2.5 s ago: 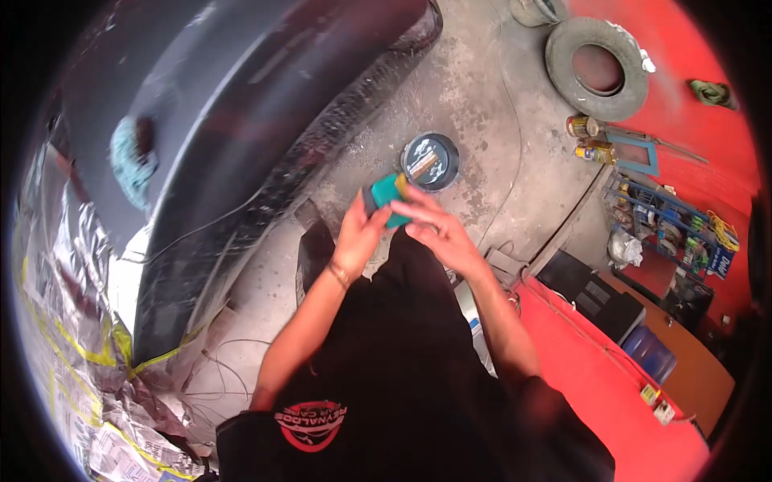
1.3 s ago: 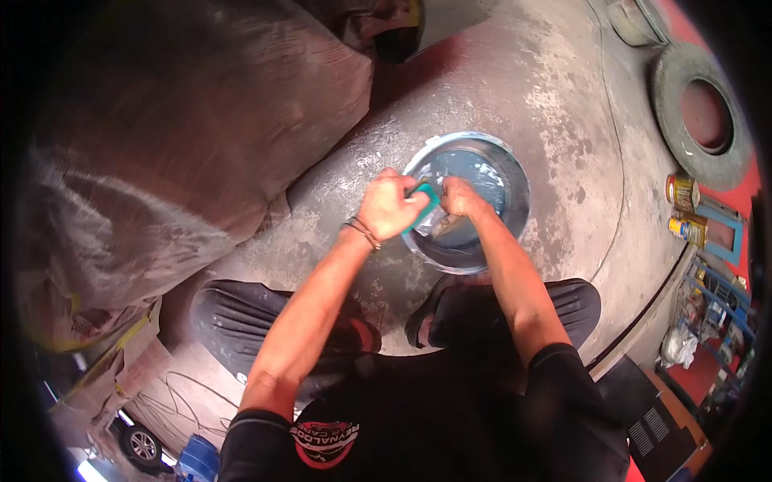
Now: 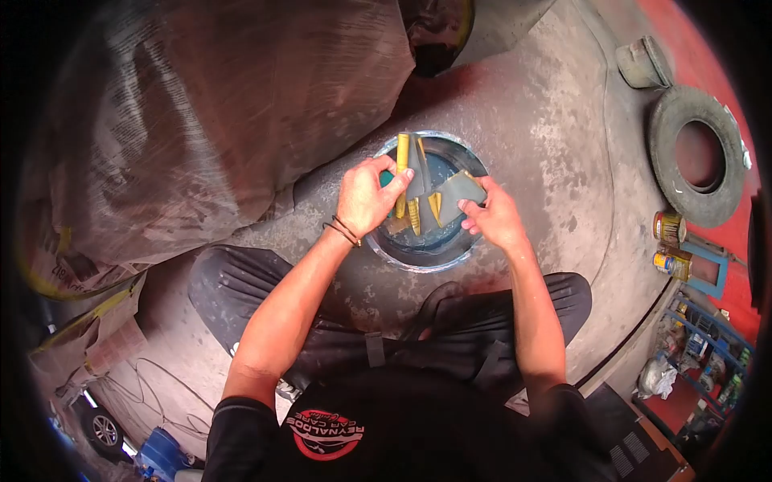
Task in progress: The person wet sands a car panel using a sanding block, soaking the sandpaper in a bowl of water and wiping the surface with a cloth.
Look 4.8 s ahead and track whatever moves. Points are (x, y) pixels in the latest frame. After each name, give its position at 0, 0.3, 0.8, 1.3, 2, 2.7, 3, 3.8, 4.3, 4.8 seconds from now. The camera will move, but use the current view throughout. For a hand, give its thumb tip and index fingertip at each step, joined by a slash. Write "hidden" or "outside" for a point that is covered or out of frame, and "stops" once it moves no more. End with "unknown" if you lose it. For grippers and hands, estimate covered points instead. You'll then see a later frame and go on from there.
teal sanding block: (386, 180) (393, 191) (399, 180) hidden hidden hidden (413, 183) stops
gray sandpaper sheet with yellow backing: (457, 196) hidden hidden hidden (441, 187) (446, 165) (435, 172) (437, 197) (429, 200) (412, 123)
curled yellow-backed sandpaper: (402, 172) (416, 184) (435, 186) (429, 197) (420, 212) stops
left hand: (411, 173)/(394, 174) (414, 190)/(400, 184) (413, 169)/(410, 170) (412, 198)/(409, 186) (445, 192)/(415, 159) (418, 171)/(416, 180) (416, 175)/(404, 157) (429, 192)/(427, 191) (427, 194)/(423, 195) (397, 91)/(416, 81)
right hand: (456, 205)/(465, 188) (430, 191)/(434, 167) (452, 171)/(442, 176) (430, 179)/(434, 174) (459, 172)/(454, 170) (468, 167)/(461, 181) (456, 175)/(461, 162) (453, 171)/(456, 165) (426, 166)/(428, 160) (418, 110)/(415, 114)

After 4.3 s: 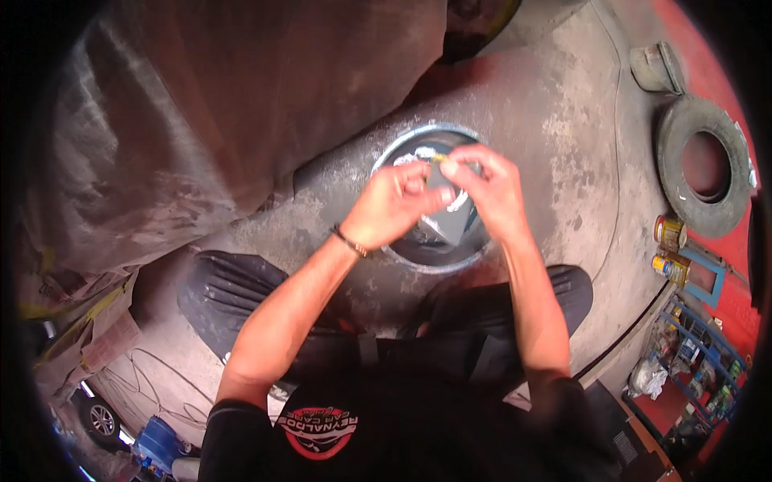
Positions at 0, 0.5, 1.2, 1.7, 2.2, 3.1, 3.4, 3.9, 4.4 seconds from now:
teal sanding block: (425, 179) (425, 179) (441, 176) hidden hidden hidden hidden hidden hidden
gray sandpaper sheet with yellow backing: (446, 202) (437, 120) (400, 150) hidden hidden hidden hidden hidden hidden
left hand: (445, 196)/(439, 197) (425, 83)/(444, 73) (378, 115)/(407, 108) unknown
right hand: (445, 166)/(448, 159) (446, 106)/(439, 110) (431, 183)/(448, 178) unknown

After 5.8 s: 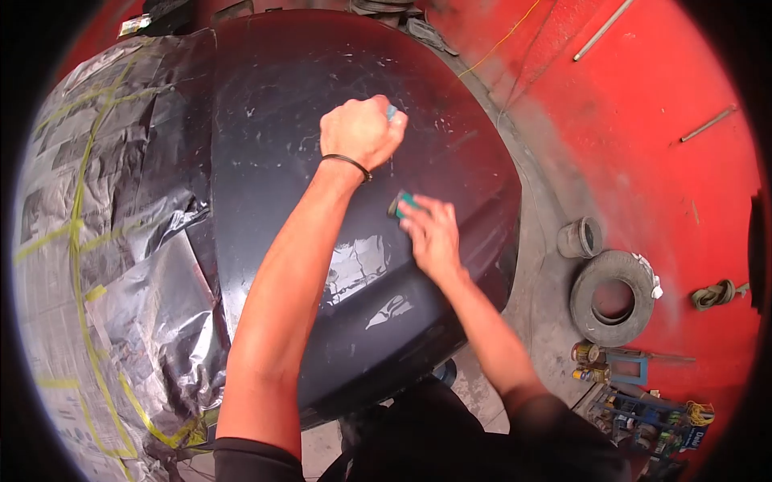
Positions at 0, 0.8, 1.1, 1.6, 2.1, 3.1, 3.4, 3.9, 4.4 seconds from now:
teal sanding block: (407, 206) (264, 282) (226, 246) (238, 328) (232, 346) (314, 300) (276, 333) (325, 298) (297, 326)
gray sandpaper sheet with yellow backing: (397, 206) (252, 288) (219, 252) (228, 335) (225, 350) (306, 314) (277, 349) (316, 313) (285, 339)
light blue cloth: (391, 114) (236, 408) (237, 403) (238, 400) (238, 402) (239, 396) stops
left hand: (398, 118)/(378, 123) (232, 395)/(221, 395) (230, 392)/(216, 392) (231, 389)/(215, 390) (230, 394)/(215, 398) (236, 382)/(223, 384) stops
right hand: (407, 222)/(401, 205) (269, 298)/(253, 287) (233, 260)/(223, 246) (249, 340)/(227, 335) (244, 358)/(224, 349) (326, 308)/(302, 318) (294, 336)/(272, 345) (333, 305)/(313, 311) (310, 339)/(286, 341)

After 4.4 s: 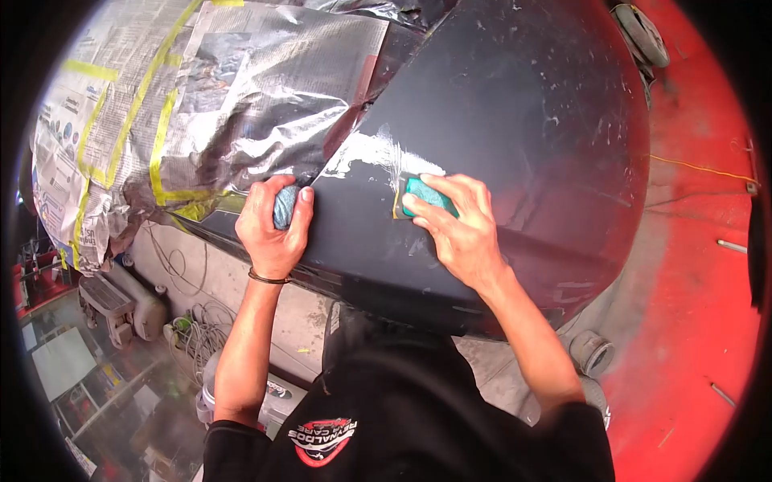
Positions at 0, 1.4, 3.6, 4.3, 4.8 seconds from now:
teal sanding block: (426, 199) (468, 140) outside outside (504, 16)
gray sandpaper sheet with yellow backing: (401, 199) (454, 137) hidden outside (496, 13)
light blue cloth: (285, 206) (289, 206) hidden (288, 187) (292, 183)
left hand: (305, 189)/(291, 178) (310, 190)/(297, 181) (320, 211)/(309, 192) (310, 191)/(300, 167) (308, 191)/(302, 170)
right hand: (419, 220)/(405, 201) (469, 158)/(462, 141) outside (459, 4)/outside (501, 20)/(503, 7)

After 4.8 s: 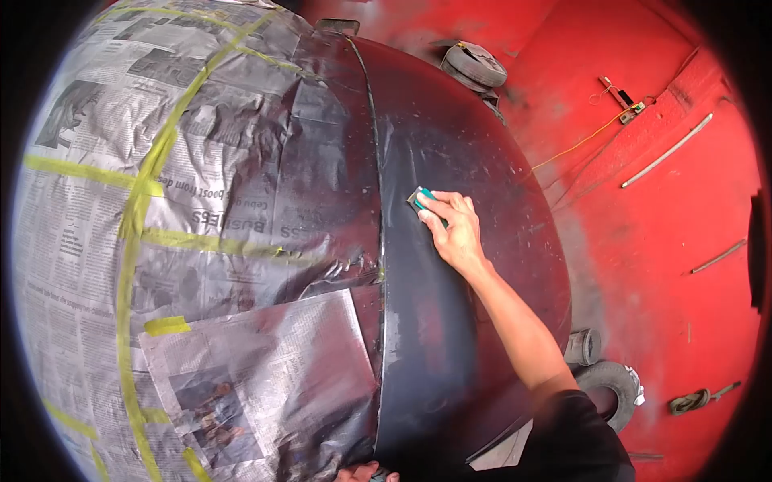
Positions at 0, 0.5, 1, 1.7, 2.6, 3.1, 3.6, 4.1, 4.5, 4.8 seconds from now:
teal sanding block: (425, 201) (460, 195) (482, 232) (461, 187) (401, 236) (394, 203) (402, 223) (416, 234) (462, 262) (470, 338)
gray sandpaper sheet with yellow backing: (415, 200) (452, 193) (475, 230) (454, 186) hidden hidden hidden hidden hidden (458, 336)
right hand: (423, 207)/(419, 190) (460, 204)/(457, 191) (482, 237)/(480, 221) (461, 196)/(460, 183) (391, 250)/(395, 234) (385, 205)/(397, 195) (388, 227)/(396, 216) (401, 245)/(408, 234) (453, 264)/(458, 251) (468, 345)/(473, 327)

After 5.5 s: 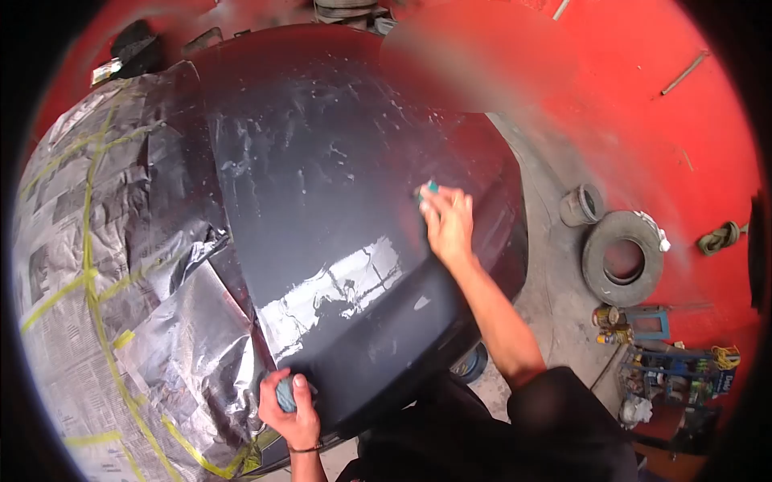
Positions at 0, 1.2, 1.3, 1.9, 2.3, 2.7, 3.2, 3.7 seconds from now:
teal sanding block: (428, 194) (357, 75) (355, 74) (330, 86) (313, 88) (298, 90) (282, 111) hidden
gray sandpaper sheet with yellow backing: (419, 194) hidden hidden (324, 90) (308, 93) (293, 95) (277, 117) hidden
light blue cloth: (288, 394) (265, 257) (266, 255) (267, 258) (268, 259) (268, 255) (268, 254) (260, 245)
left hand: (296, 378)/(286, 375) (275, 241)/(269, 243) (276, 239)/(270, 242) (279, 242)/(273, 246) (280, 243)/(273, 246) (282, 239)/(273, 241) (280, 238)/(273, 241) (278, 232)/(267, 235)
right hand: (424, 206)/(424, 189) (358, 79)/(355, 74) (355, 80)/(352, 75) (331, 90)/(325, 84) (316, 94)/(311, 88) (301, 97)/(294, 92) (288, 119)/(279, 113) (295, 138)/(294, 130)

